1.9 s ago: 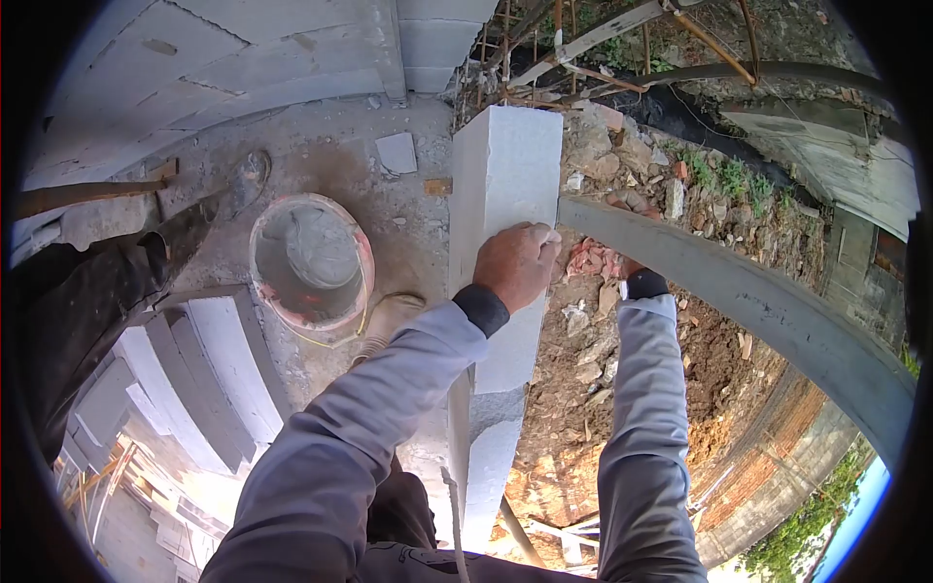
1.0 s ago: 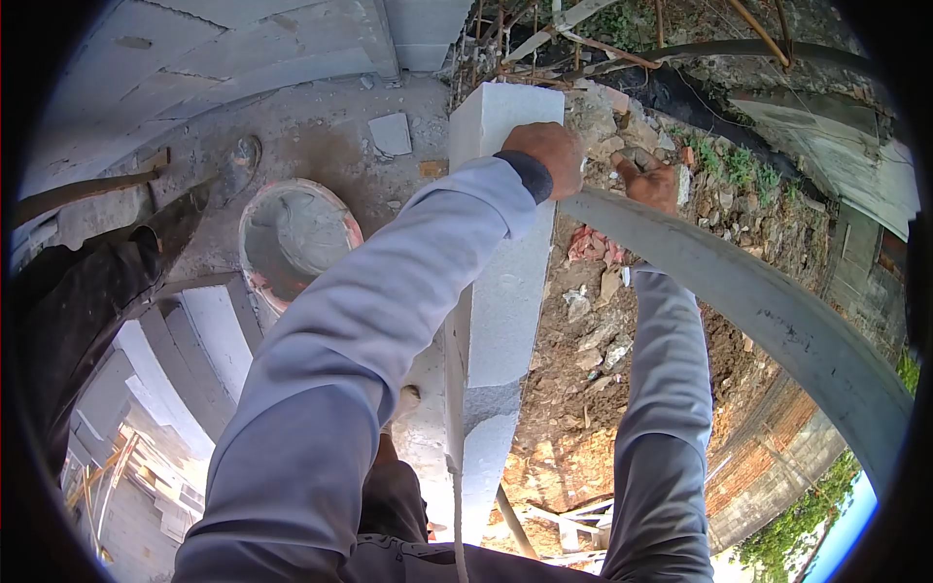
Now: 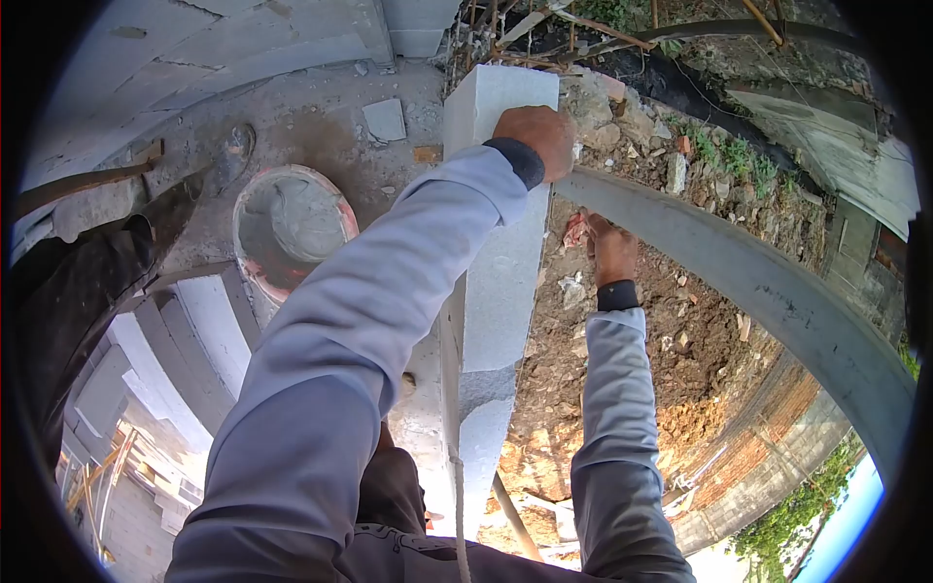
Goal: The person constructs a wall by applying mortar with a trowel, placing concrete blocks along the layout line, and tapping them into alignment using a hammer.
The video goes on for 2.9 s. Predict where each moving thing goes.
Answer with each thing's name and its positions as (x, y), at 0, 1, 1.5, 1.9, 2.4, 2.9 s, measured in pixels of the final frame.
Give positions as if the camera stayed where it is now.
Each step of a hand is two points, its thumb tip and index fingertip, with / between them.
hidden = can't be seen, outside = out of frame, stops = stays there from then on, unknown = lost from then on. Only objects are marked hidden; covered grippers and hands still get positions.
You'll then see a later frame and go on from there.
thin guide string: (580, 201) (522, 235) (514, 236) (511, 198) hidden hidden
small metal nail: hidden (503, 224) (502, 202) (489, 170) hidden hidden
left hand: (565, 153)/(552, 147) (516, 233)/(508, 240) (508, 210)/(487, 222) (500, 188)/(480, 195) (569, 120)/(550, 118) (608, 149)/(595, 132)
right hand: (589, 215)/(600, 210) (536, 220)/(542, 227) (537, 219)/(535, 228) (526, 207)/(523, 212) (633, 155)/(624, 153) (603, 133)/(599, 134)

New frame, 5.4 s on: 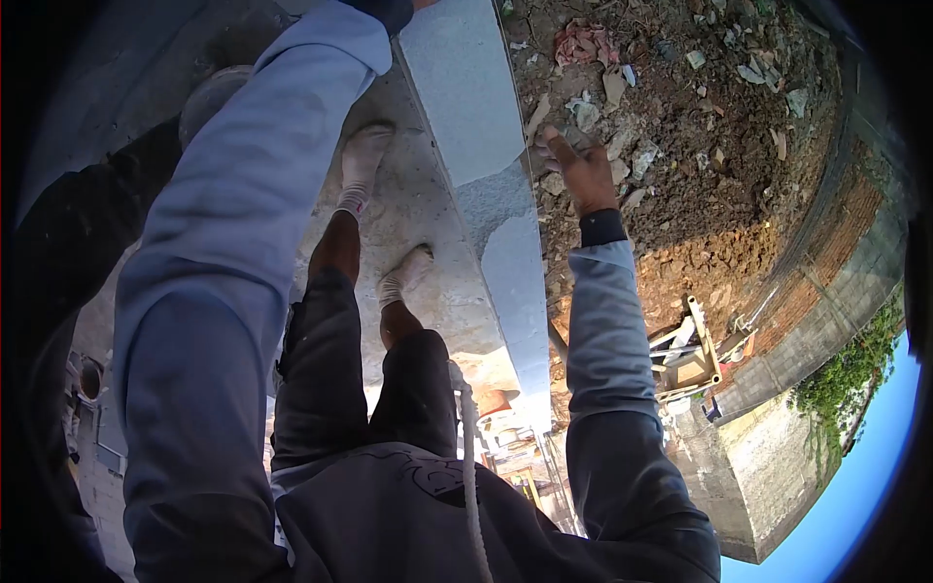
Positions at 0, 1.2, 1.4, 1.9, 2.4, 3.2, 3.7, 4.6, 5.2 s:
thin guide string: (510, 162) hidden hidden hidden hidden hidden hidden (549, 427) (550, 422)
left hand: outside (498, 451)/(497, 430) (510, 453)/(511, 434) (495, 451)/(494, 440) (497, 484)/(500, 474) (548, 453)/(552, 445) (552, 442)/(555, 436) (552, 429)/(556, 426) (549, 427)/(550, 423)
right hand: (548, 134)/(545, 138) (522, 458)/(518, 453) (473, 458)/(468, 457) (427, 448)/(419, 448) (429, 473)/(421, 472) (470, 486)/(466, 483) (466, 448)/(457, 444) (489, 443)/(484, 440) (505, 424)/(500, 417)

